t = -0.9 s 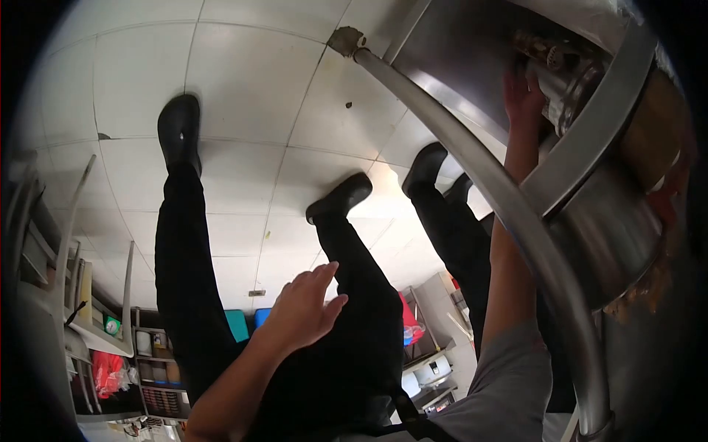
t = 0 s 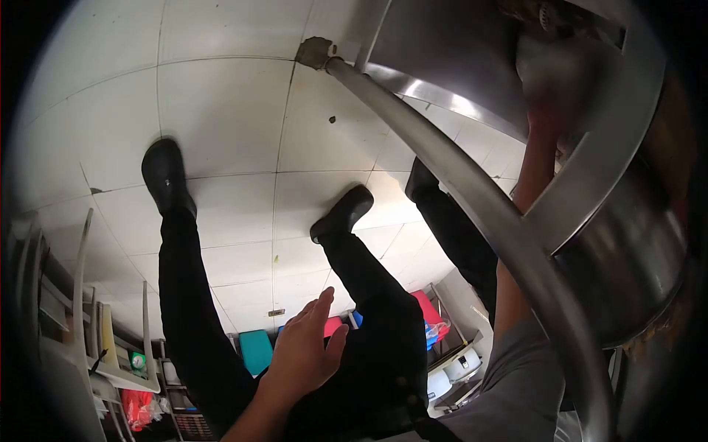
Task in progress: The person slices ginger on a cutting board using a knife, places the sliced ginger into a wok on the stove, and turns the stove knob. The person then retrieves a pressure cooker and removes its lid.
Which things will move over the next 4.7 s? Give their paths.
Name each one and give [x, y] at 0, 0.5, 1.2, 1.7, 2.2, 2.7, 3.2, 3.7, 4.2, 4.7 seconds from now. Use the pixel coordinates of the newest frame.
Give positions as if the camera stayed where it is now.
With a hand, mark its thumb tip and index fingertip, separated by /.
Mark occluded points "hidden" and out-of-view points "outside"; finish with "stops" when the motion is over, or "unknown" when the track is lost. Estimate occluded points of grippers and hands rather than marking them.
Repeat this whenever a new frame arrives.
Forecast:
metal pressure cooker pot: [554, 61] [554, 61] [554, 61] [487, 65] [348, 272] hidden hidden hidden hidden hidden
pressure cooker lid with black handle: [583, 74] [583, 74] [583, 74] [533, 76] [403, 272] hidden hidden hidden hidden hidden
left hand: [345, 330]/[330, 290] [341, 316]/[329, 281] [324, 309]/[313, 286] [321, 308]/[309, 288] [274, 314]/[265, 295] unknown
right hand: [571, 95]/[554, 76] [578, 104]/[570, 87] [486, 179]/[477, 161] [472, 201]/[463, 179] [364, 352]/[367, 361] unknown

